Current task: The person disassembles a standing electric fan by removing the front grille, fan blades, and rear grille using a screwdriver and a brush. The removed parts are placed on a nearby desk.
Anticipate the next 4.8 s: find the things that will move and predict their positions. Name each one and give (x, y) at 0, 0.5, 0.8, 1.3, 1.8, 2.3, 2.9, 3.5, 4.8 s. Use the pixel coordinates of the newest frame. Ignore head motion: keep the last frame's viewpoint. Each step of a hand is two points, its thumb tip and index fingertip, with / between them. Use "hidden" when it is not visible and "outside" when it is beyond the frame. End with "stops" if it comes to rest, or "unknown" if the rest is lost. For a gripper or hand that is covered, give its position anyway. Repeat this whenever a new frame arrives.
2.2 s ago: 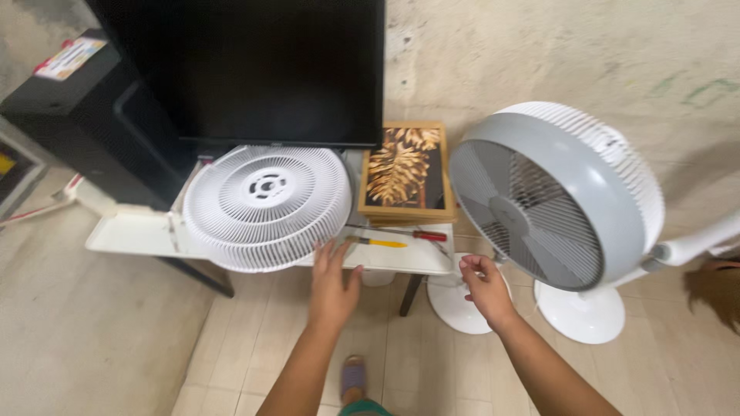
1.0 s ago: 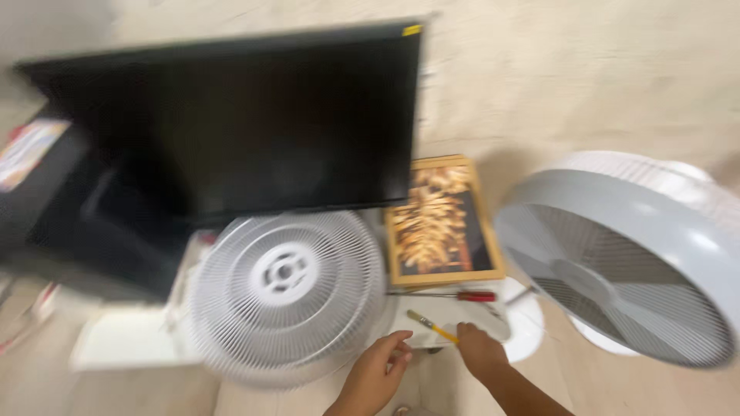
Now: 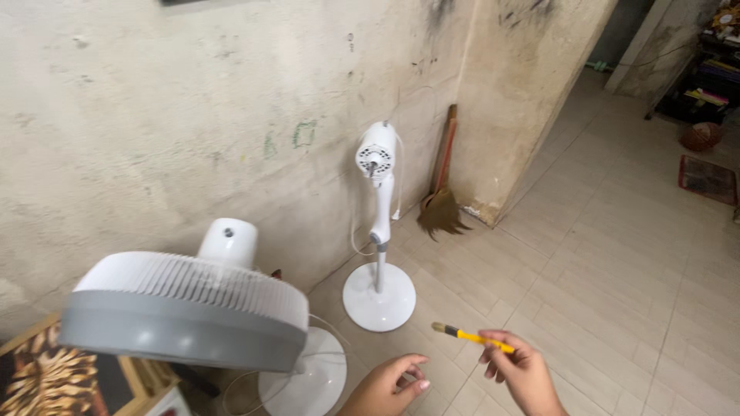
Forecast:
small yellow-handled paintbrush: (472, 337) (511, 260) (464, 188) (398, 128) (398, 156) (394, 159) (400, 164) (398, 159) (391, 153)
white fan power cord: (400, 156) (400, 156) (400, 156) (400, 156) (400, 156) (400, 156) (384, 145) (331, 107) (352, 195)
left hand: (425, 386)/(424, 364) (431, 268)/(432, 261) (390, 175)/(382, 171) (384, 174)/(386, 181) (377, 174)/(381, 179) (375, 164)/(379, 172) (380, 123)/(378, 119) (320, 108)/(318, 106) (339, 184)/(335, 194)
right hand: (490, 347)/(480, 336) (527, 270)/(517, 265) (468, 199)/(471, 199) (402, 148)/(397, 139) (407, 179)/(401, 170) (401, 181)/(399, 175) (409, 183)/(405, 177) (407, 178)/(403, 173) (398, 172)/(394, 166)

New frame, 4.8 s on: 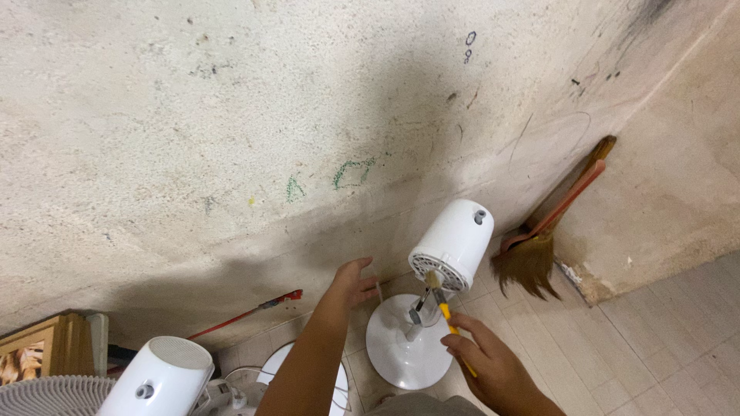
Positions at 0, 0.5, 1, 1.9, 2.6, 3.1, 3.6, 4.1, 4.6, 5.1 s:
small yellow-handled paintbrush: (447, 315) (446, 309) (460, 300) (432, 318) (426, 296) (438, 313) (478, 337) (484, 336) (461, 305) (460, 311)
white fan power cord: (378, 289) (329, 312) stops
left hand: (367, 259)/(361, 261) (415, 281)/(411, 269) (431, 295)/(431, 299) (432, 301)/(431, 296) (432, 301)/(434, 298) (428, 297)/(430, 299) (429, 300)/(430, 311) (424, 302)/(425, 325) (424, 304)/(422, 325) (423, 305)/(419, 311)
right hand: (447, 352)/(445, 340) (446, 345)/(443, 327) (455, 344)/(452, 327) (429, 353)/(426, 344) (435, 339)/(416, 322) (433, 347)/(435, 333) (468, 363)/(467, 346) (489, 327)/(489, 343) (468, 304)/(465, 326) (477, 318)/(473, 315)

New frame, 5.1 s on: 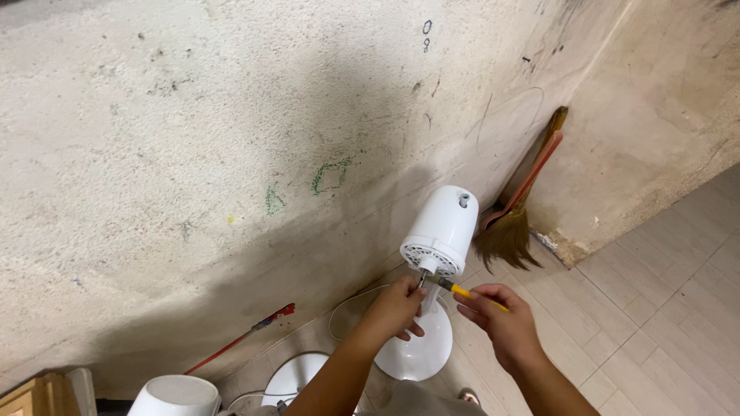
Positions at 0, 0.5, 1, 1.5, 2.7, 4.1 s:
small yellow-handled paintbrush: (461, 291) (474, 297) (435, 306) (472, 306) (458, 289) (469, 319)
right hand: (478, 294)/(474, 293) (484, 313)/(485, 304) (440, 321)/(453, 330) (476, 325)/(491, 342) (456, 306)/(451, 288) (465, 328)/(461, 315)

